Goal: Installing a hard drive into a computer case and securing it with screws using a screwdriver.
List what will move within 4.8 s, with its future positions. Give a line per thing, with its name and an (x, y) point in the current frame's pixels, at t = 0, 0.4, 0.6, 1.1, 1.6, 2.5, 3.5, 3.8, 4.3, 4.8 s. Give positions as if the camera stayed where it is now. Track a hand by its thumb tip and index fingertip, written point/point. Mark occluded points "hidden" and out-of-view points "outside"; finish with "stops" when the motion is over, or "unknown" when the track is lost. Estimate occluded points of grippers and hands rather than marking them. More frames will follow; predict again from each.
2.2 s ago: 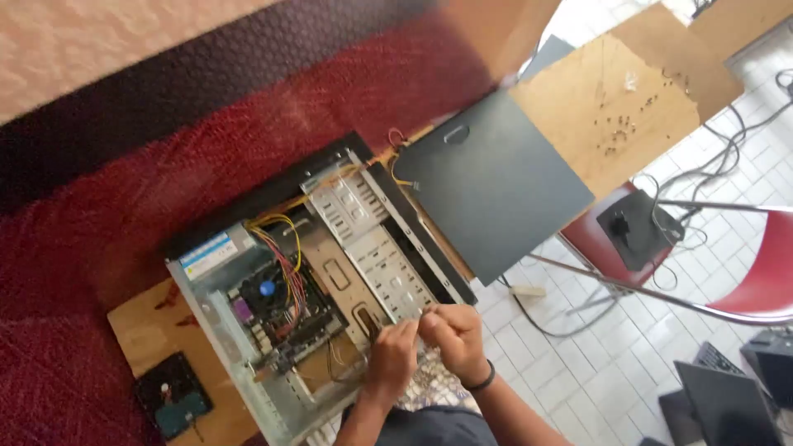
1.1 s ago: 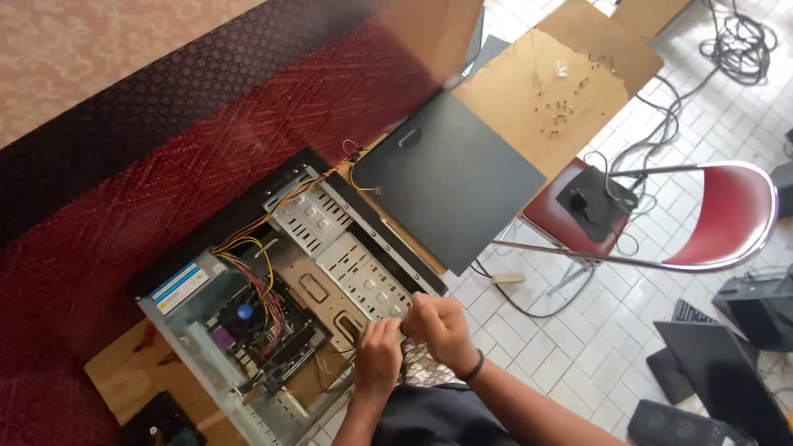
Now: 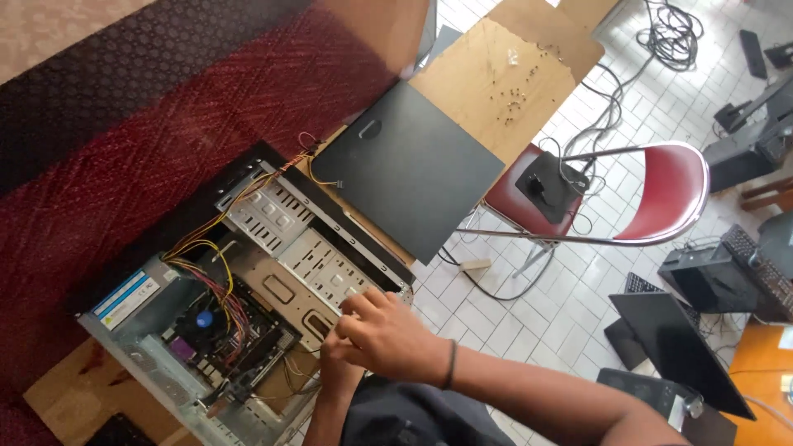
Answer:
black and red screwdriver: hidden (367, 322) (368, 324) (392, 287) (381, 306) (378, 306) (375, 311) (375, 307) (351, 326) (363, 322)
left hand: (366, 346)/(361, 320) (360, 335)/(368, 315) (362, 328)/(365, 315) (340, 314)/(342, 307) (341, 317)/(345, 310) (341, 318)/(346, 313) (341, 319)/(346, 316) (342, 318)/(346, 316) (333, 327)/(332, 313) (349, 343)/(347, 340)
right hand: (328, 352)/(346, 334) (354, 337)/(384, 324) (371, 338)/(377, 322) (402, 289)/(397, 265) (390, 312)/(387, 288) (390, 312)/(387, 287) (386, 319)/(384, 293) (383, 314)/(383, 290) (357, 336)/(356, 320) (367, 337)/(371, 305)

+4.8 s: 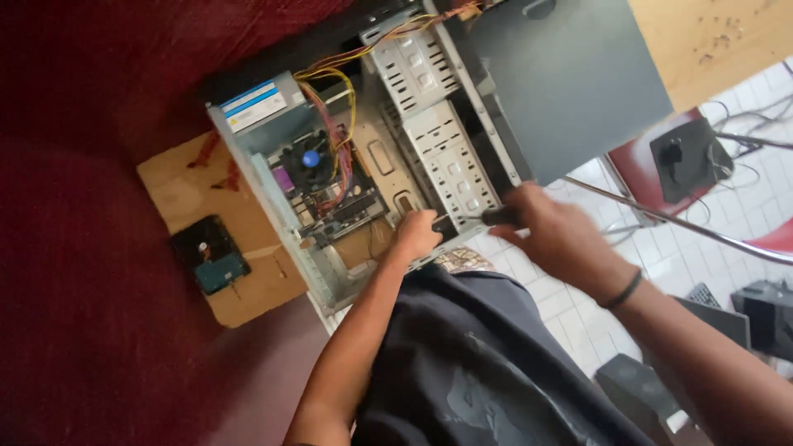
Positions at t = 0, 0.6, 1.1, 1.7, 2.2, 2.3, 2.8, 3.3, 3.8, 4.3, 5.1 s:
black and red screwdriver: (494, 217) (525, 212) (592, 257) (601, 261) (605, 233) (618, 208) (692, 129) (682, 110) (694, 100) stops
left hand: (436, 234)/(433, 230) (431, 234)/(423, 232) (438, 239)/(432, 225) (400, 237)/(388, 196) (386, 228)/(375, 236) (387, 227)/(378, 225) (389, 226)/(374, 239) (363, 255)/(362, 272) (353, 264)/(356, 277) (354, 260)/(354, 272) (402, 245)/(380, 251)
right hand: (493, 233)/(510, 202) (525, 216)/(548, 199) (601, 241)/(607, 248) (611, 249)/(612, 262) (637, 214)/(619, 228) (647, 191)/(651, 193) (708, 79)/(704, 84) (706, 63)/(704, 65) (711, 52)/(709, 52) (710, 50)/(704, 55) (701, 55)/(700, 56)

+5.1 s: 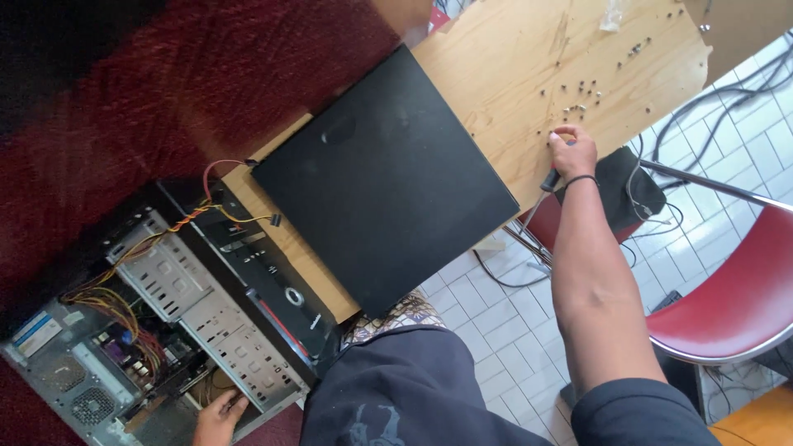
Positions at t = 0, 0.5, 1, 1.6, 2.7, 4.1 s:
black and red screwdriver: (549, 183) (529, 236) (449, 274) (467, 334) outside outside
hard drive with blue circuit board: hidden (64, 421) (64, 421) (106, 386) outside outside
left hand: (248, 393)/(237, 392) (214, 376)/(223, 370) (199, 399)/(204, 388) (140, 386)/(82, 421) outside outside
right hand: (551, 134)/(552, 133) (528, 185)/(527, 190) (431, 234)/(435, 234) (448, 301)/(456, 315) outside outside

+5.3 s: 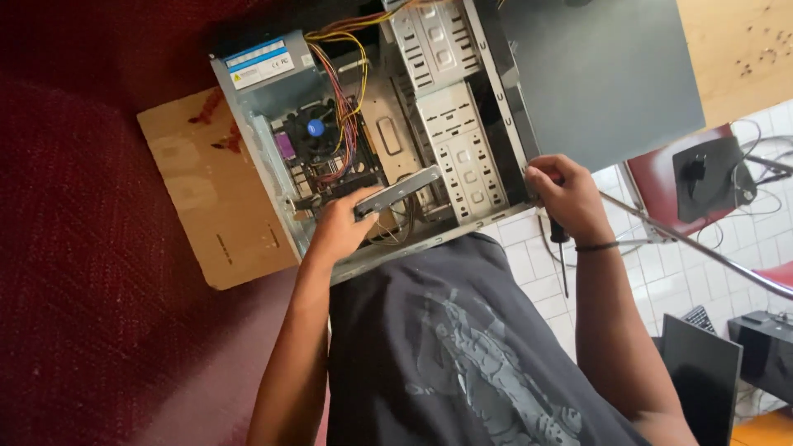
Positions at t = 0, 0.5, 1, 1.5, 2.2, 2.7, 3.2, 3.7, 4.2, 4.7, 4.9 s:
black and red screwdriver: (559, 235) (555, 236) (555, 235) (557, 232) (556, 231) (557, 230) (562, 233) (569, 235) (578, 238) stops
hard drive with blue circuit board: (398, 193) (400, 194) (409, 199) (414, 203) (416, 202) (408, 200) (413, 188) (483, 171) (540, 179) stops
left hand: (373, 220)/(381, 191) (381, 220)/(387, 193) (387, 219)/(402, 190) (397, 218)/(406, 196) (399, 216)/(409, 196) (391, 218)/(400, 194) (395, 212)/(404, 176) (426, 211)/(405, 192) (362, 214)/(355, 224) (358, 235)/(359, 236) (373, 215)/(358, 235)
right hand: (527, 175)/(529, 165) (530, 172)/(531, 164) (532, 170)/(531, 164) (527, 168)/(528, 162) (528, 168)/(529, 164) (530, 166)/(529, 162) (446, 199)/(437, 148) (520, 157)/(509, 140) (594, 176)/(585, 161) (592, 173)/(590, 163) (594, 175)/(591, 164)

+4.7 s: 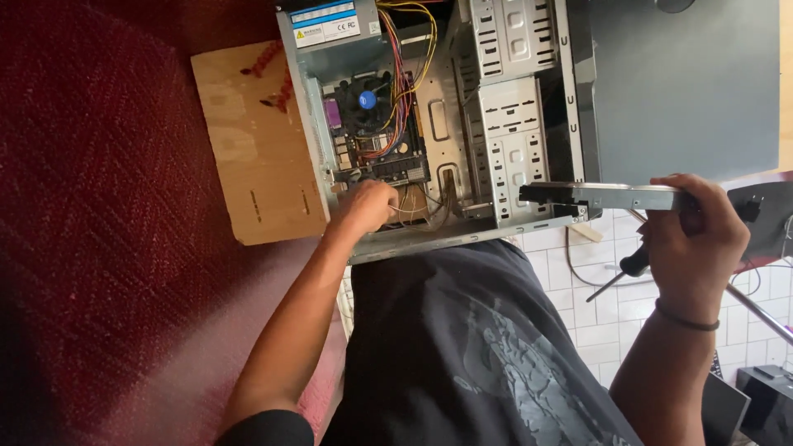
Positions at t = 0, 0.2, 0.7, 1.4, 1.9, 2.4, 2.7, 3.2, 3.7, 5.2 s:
black and red screwdriver: (633, 265) (634, 266) (628, 278) (632, 288) (632, 284) (633, 283) (635, 291) (632, 287) (632, 286) (616, 270)
hard drive with blue circuit board: (603, 196) (603, 197) (595, 214) (598, 224) (604, 221) (600, 219) (607, 226) (603, 221) (597, 221) (579, 209)
bundle of thin front-panel wires: (415, 206) (421, 208) (417, 212) (418, 206) (409, 198) (413, 218) (406, 212) (379, 194) (399, 221) (428, 197)
left hand: (392, 216)/(392, 217) (410, 198)/(391, 215) (410, 199)/(392, 208) (391, 191)/(398, 203) (386, 190)/(368, 209) (407, 194)/(399, 212) (385, 201)/(389, 210) (341, 196)/(343, 203) (366, 243)/(362, 256) (421, 195)/(405, 218)
right hand: (661, 197)/(662, 186) (661, 200)/(663, 187) (647, 213)/(650, 202) (648, 224)/(648, 213) (656, 227)/(659, 210) (650, 223)/(653, 207) (658, 243)/(656, 217) (654, 224)/(655, 213) (652, 228)/(652, 208) (631, 213)/(627, 194)

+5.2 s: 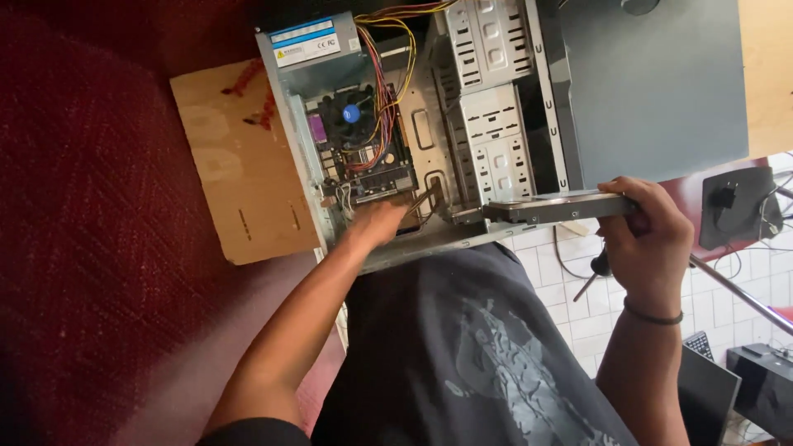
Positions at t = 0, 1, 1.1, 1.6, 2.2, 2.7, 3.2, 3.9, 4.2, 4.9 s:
black and red screwdriver: (601, 265) (600, 280) (599, 279) (603, 278) (592, 265) (601, 265) (617, 273) (531, 206) (615, 240) (581, 274)
hard drive with blue circuit board: (561, 208) (565, 220) (564, 221) (567, 220) (549, 210) (560, 211) (581, 216) (467, 201) (420, 185) (442, 202)
bundle of thin front-panel wires: (415, 204) (413, 196) (414, 196) (420, 198) (410, 189) (405, 198) (413, 236) (413, 236) (413, 236) hidden
left hand: (408, 203)/(394, 227) (401, 197)/(398, 217) (401, 195)/(399, 217) (412, 196)/(410, 206) (410, 199)/(409, 202) (339, 231)/(354, 241) (421, 211)/(405, 199) (442, 231)/(441, 197) (408, 209)/(401, 193) (426, 217)/(429, 202)
right hand: (611, 209)/(605, 192) (614, 227)/(610, 207) (615, 225)/(610, 207) (620, 230)/(615, 205) (597, 215)/(592, 192) (606, 211)/(599, 193) (629, 218)/(625, 200) (495, 189)/(490, 168) (585, 167)/(592, 148) (548, 210)/(561, 217)

